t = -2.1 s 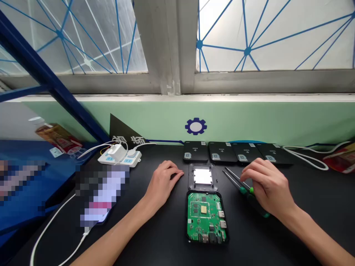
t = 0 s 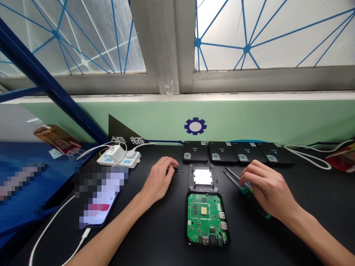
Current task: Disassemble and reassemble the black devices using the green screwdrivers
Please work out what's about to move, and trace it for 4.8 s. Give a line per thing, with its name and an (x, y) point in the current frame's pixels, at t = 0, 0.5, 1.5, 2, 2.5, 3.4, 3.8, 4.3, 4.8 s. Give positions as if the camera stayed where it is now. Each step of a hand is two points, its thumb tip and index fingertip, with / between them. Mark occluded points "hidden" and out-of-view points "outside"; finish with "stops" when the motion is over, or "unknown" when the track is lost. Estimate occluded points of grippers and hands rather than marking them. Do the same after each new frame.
black device case with green circuit board: (207, 219) (207, 219) (207, 219) (207, 219) (207, 219) (202, 224) (199, 187) (207, 182) (205, 179)
black cover with metal plate: (202, 177) (202, 177) (202, 177) (202, 177) (202, 177) (201, 179) (218, 207) (217, 226) (212, 228)
left hand: (171, 164)/(178, 169) (184, 175)/(183, 170) (182, 170)/(182, 173) (183, 170)/(183, 175) (184, 172)/(185, 175) (193, 192)/(198, 197) (186, 166)/(188, 170) (197, 162)/(199, 168) (194, 163)/(199, 167)
right hand: (251, 176)/(245, 187) (252, 176)/(245, 186) (252, 176)/(245, 187) (252, 176)/(245, 187) (227, 184)/(219, 184) (214, 186)/(216, 188) (234, 213)/(233, 218) (240, 233)/(239, 244) (237, 234)/(235, 245)

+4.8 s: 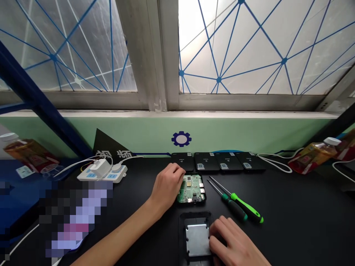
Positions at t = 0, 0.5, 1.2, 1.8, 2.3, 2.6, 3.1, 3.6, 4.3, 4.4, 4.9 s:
black cover with metal plate: (197, 239) (194, 231) (197, 230) (195, 231) stops
lime green and black screwdriver: (240, 202) (240, 202) (238, 189) (231, 209) (214, 204) (211, 203) (209, 202) (206, 198) (191, 194) (188, 190) (194, 175)
left hand: (181, 175)/(185, 178) (188, 201)/(188, 199) (196, 252)/(192, 241) (198, 242)/(197, 219) (198, 242)/(200, 223) (198, 241)/(200, 223) (198, 242)/(199, 219) (198, 243)/(198, 212) (197, 244)/(195, 220) (197, 244)/(195, 220) (194, 239)/(193, 221)
right hand: (220, 242)/(218, 254) (236, 209)/(232, 206) (244, 193)/(244, 193) (236, 198)/(244, 209) (220, 197)/(235, 210) (218, 197)/(232, 210) (217, 197)/(231, 210) (212, 190)/(229, 205) (202, 207)/(207, 200) (207, 209)/(202, 194) (207, 198)/(201, 196)

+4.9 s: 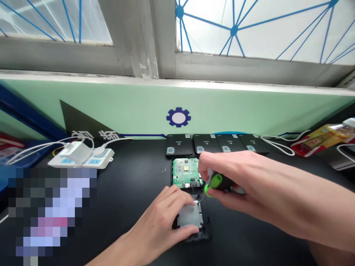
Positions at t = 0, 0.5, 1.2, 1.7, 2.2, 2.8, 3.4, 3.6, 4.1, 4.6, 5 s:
black cover with metal plate: (191, 216) (190, 217) (189, 219) (190, 218) (191, 219) (191, 219) (192, 219) (191, 222) (193, 224) (197, 228) (199, 229)
lime green and black screwdriver: (216, 183) (216, 188) (215, 202) (218, 200) (220, 193) (220, 194) (220, 193) (220, 196) (219, 194) (218, 205) (217, 199)
left hand: (193, 225)/(192, 210) (193, 226)/(191, 209) (196, 230)/(194, 208) (196, 227)/(196, 207) (197, 227)/(194, 207) (196, 229)/(194, 207) (197, 229)/(197, 207) (198, 229)/(199, 207) (194, 216)/(199, 204) (200, 206)/(204, 206) (200, 206)/(201, 210)
right hand: (215, 192)/(207, 189) (221, 192)/(206, 183) (215, 214)/(192, 198) (224, 216)/(201, 200) (217, 202)/(206, 187) (219, 207)/(204, 189) (216, 202)/(203, 183) (213, 206)/(205, 191) (210, 198)/(206, 184) (214, 211)/(210, 207) (218, 210)/(226, 214)

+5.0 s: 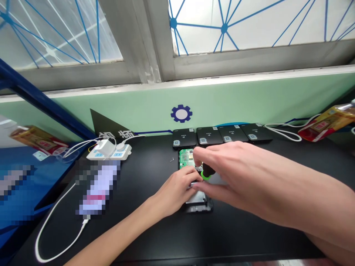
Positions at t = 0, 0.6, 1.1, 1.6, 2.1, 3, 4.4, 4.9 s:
lime green and black screwdriver: (207, 171) (233, 153) (227, 158) (226, 155) (224, 155) (233, 178) (218, 183) (217, 176)
left hand: (201, 185)/(203, 188) (184, 161)/(182, 163) (171, 162)/(169, 162) (171, 162)/(172, 163) (170, 162)/(174, 165) (202, 204)/(205, 190) (200, 200)/(208, 199) (201, 199)/(208, 200)
right hand: (208, 178)/(213, 179) (224, 159)/(236, 158) (219, 160)/(224, 158) (219, 157)/(222, 157) (217, 158)/(221, 156) (230, 183)/(233, 183) (215, 190)/(217, 189) (212, 186)/(219, 184)

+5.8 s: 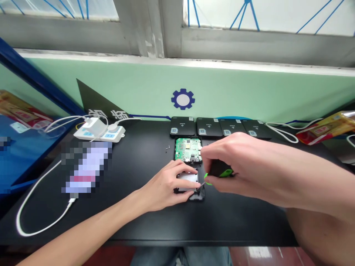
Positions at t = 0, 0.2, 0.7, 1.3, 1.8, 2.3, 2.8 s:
black cover with metal plate: (189, 183) (188, 184) (187, 184) (185, 185) stops
lime green and black screwdriver: (217, 171) (217, 168) (217, 172) (212, 179) (215, 186) (212, 192) (216, 182)
right hand: (209, 179)/(218, 175) (208, 175)/(215, 173) (210, 179)/(217, 179) (210, 180)/(205, 183) (207, 189)/(194, 185) (211, 200)/(193, 186) (208, 185)/(197, 177)

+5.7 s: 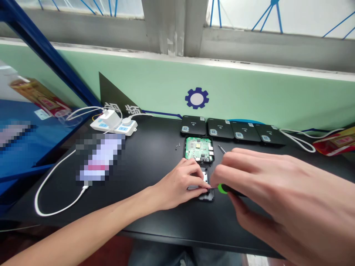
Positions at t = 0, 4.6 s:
black cover with metal plate: (201, 184) (193, 183)
lime green and black screwdriver: (228, 189) (239, 166)
left hand: (208, 190)/(209, 191) (171, 142)/(172, 147)
right hand: (234, 192)/(231, 207) (234, 168)/(229, 165)

